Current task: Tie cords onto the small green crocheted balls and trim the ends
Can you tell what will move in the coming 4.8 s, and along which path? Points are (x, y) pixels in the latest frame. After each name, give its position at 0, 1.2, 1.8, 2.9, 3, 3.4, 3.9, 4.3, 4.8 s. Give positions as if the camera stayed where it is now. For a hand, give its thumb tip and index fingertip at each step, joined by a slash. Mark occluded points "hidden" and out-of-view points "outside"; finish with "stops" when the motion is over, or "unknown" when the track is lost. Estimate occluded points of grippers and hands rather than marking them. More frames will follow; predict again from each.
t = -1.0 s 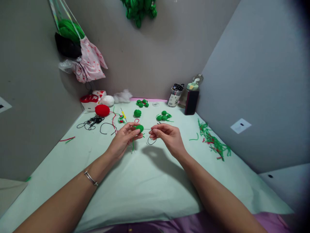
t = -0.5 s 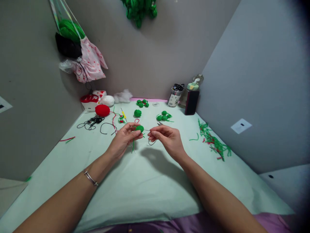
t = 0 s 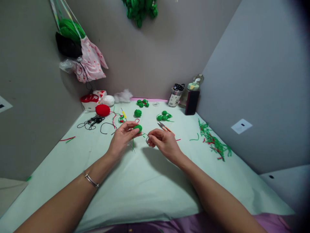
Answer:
small green crocheted ball: (138, 129) (140, 131) (140, 130) (143, 138) (144, 138) (145, 139) (144, 139) (144, 135) (143, 134)
black cord threaded on a needle: (148, 140) (145, 146) (147, 144) (145, 148) (145, 148) (144, 149) (146, 146) stops
left hand: (140, 129)/(138, 125) (144, 133)/(143, 127) (144, 133)/(143, 127) (148, 142)/(148, 135) (148, 142)/(148, 135) (148, 144)/(149, 136) (147, 143)/(149, 136) (147, 139)/(148, 132) (146, 138)/(145, 130)

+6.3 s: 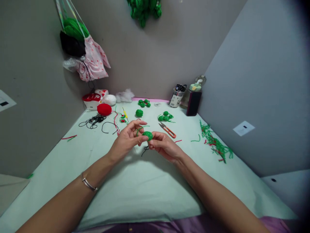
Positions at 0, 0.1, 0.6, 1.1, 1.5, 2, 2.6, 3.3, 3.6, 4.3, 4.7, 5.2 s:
small green crocheted ball: (147, 136) (147, 137) (145, 143) (145, 144) (145, 145) (148, 147) (149, 145) (140, 129) (138, 124) (143, 129) (144, 129) (146, 131)
black cord threaded on a needle: (145, 149) (146, 149) (151, 146) (148, 148) (153, 140) (163, 138) (170, 133) (169, 137) (152, 148) (147, 138) stops
left hand: (148, 135)/(146, 128) (149, 137)/(149, 132) (148, 146)/(147, 142) (148, 147)/(147, 143) (147, 147)/(147, 144) (151, 142)/(152, 145) (150, 141)/(150, 142) (142, 132)/(141, 126) (139, 127)/(136, 121) (144, 130)/(141, 127) (144, 131)/(140, 128) (147, 132)/(145, 127)
right hand: (149, 143)/(149, 140) (147, 144)/(147, 139) (154, 135)/(151, 133) (149, 143)/(147, 143) (154, 131)/(155, 134) (175, 117)/(178, 123) (192, 112)/(198, 117) (203, 142)/(200, 143) (171, 157)/(169, 157) (149, 138)/(149, 140) stops

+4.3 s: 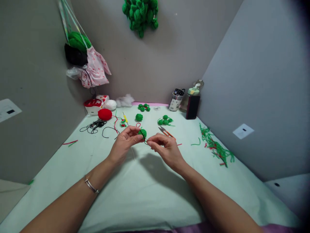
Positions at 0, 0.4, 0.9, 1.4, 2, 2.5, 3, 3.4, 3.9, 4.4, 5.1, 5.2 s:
small green crocheted ball: (142, 133) (143, 134) (144, 136) (143, 136) (146, 142) (146, 143) (149, 152) (151, 152) (150, 157) (150, 152) (145, 137) (144, 137)
black cord threaded on a needle: (146, 142) (147, 143) (148, 143) (146, 144) (151, 146) (148, 152) (165, 145) (166, 139) (167, 144) (166, 141) (162, 140) (160, 146)
left hand: (143, 135)/(140, 132) (143, 136)/(139, 133) (145, 137)/(144, 132) (145, 138)/(143, 133) (150, 145)/(150, 139) (149, 145)/(150, 141) (152, 153)/(153, 149) (152, 157)/(156, 150) (155, 162)/(152, 162) (154, 156)/(156, 153) (145, 141)/(147, 132) (145, 140)/(146, 131)
right hand: (148, 142)/(147, 145) (148, 142)/(147, 144) (149, 141)/(149, 144) (147, 142)/(149, 144) (152, 138)/(153, 142) (152, 137)/(152, 140) (174, 121)/(178, 126) (177, 121)/(179, 121) (178, 121)/(179, 119) (177, 120)/(177, 119) (174, 124)/(172, 122) (170, 127)/(168, 128)

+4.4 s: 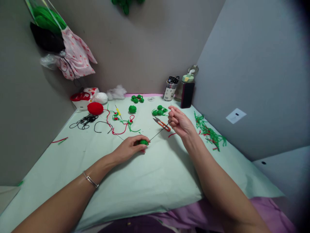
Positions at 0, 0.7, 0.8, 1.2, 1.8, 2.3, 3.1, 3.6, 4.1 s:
small green crocheted ball: (144, 143) (136, 128) (136, 128) (134, 125) stops
black cord threaded on a needle: (160, 131) (154, 130) (151, 136) (143, 134) (139, 133) (140, 135) stops
left hand: (147, 146)/(149, 143) (137, 132)/(139, 123) (137, 132)/(138, 122) (133, 128)/(136, 122) (133, 126)/(135, 122) (133, 128)/(134, 123) (135, 127)/(132, 125) (137, 128)/(133, 125) (135, 127)/(133, 123)
right hand: (169, 108)/(170, 108) (166, 112)/(164, 111) (161, 116)/(160, 117) (144, 129)/(142, 130) (141, 133)/(139, 135) (140, 133)/(139, 137) (139, 133)/(138, 134) stops

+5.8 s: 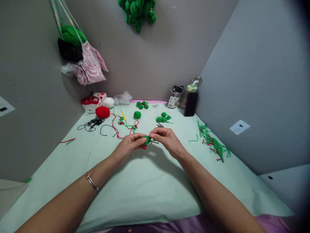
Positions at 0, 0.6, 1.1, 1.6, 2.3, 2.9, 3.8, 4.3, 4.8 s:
small green crocheted ball: (146, 140) (149, 145) (145, 139) (143, 133) (140, 132) (141, 132) (142, 134) (140, 132) (142, 134)
black cord threaded on a needle: (154, 142) (167, 132) (167, 131) (150, 138) (147, 137) (146, 137) (147, 136) (147, 135) (147, 137)
left hand: (147, 139)/(150, 138) (150, 145)/(152, 143) (145, 140)/(148, 135) (142, 135)/(144, 129) (141, 134)/(141, 128) (142, 134)/(141, 129) (143, 137)/(142, 132) (140, 132)/(142, 128) (141, 134)/(145, 129)
right hand: (150, 135)/(150, 137) (181, 113)/(183, 117) (188, 110)/(187, 114) (152, 136)/(147, 138) (151, 139)/(147, 141) (151, 139)/(146, 140) (150, 139)/(146, 141) (153, 137)/(149, 141) (152, 138)/(149, 142)

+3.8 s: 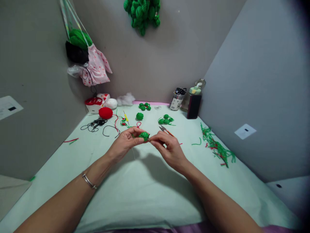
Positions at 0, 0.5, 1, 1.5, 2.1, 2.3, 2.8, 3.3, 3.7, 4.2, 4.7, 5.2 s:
small green crocheted ball: (144, 136) (143, 134) (144, 136) (146, 138) (146, 138) (146, 139) (147, 143) (148, 147) (146, 140) (145, 138) (146, 138) (147, 141)
black cord threaded on a needle: (149, 138) (149, 137) (150, 140) (151, 143) (151, 143) (151, 146) (150, 151) (168, 137) (161, 145) (151, 141) (151, 142) (153, 148)
left hand: (145, 139)/(145, 134) (142, 134)/(145, 130) (144, 135)/(148, 131) (146, 137)/(149, 133) (149, 142)/(150, 135) (150, 143)/(151, 137) (151, 148)/(154, 144) (150, 150)/(153, 145) (148, 143)/(151, 137) (147, 141)/(148, 135) (147, 142)/(149, 136) (147, 143)/(150, 138)
right hand: (152, 141)/(149, 143) (156, 139)/(152, 143) (155, 141)/(151, 144) (152, 141)/(150, 145) (152, 141)/(151, 141) (152, 141)/(150, 142) (155, 138)/(154, 140) (187, 117)/(189, 120) (169, 129)/(164, 128) (156, 139)/(155, 142) (156, 140)/(155, 145) (153, 142)/(153, 145)

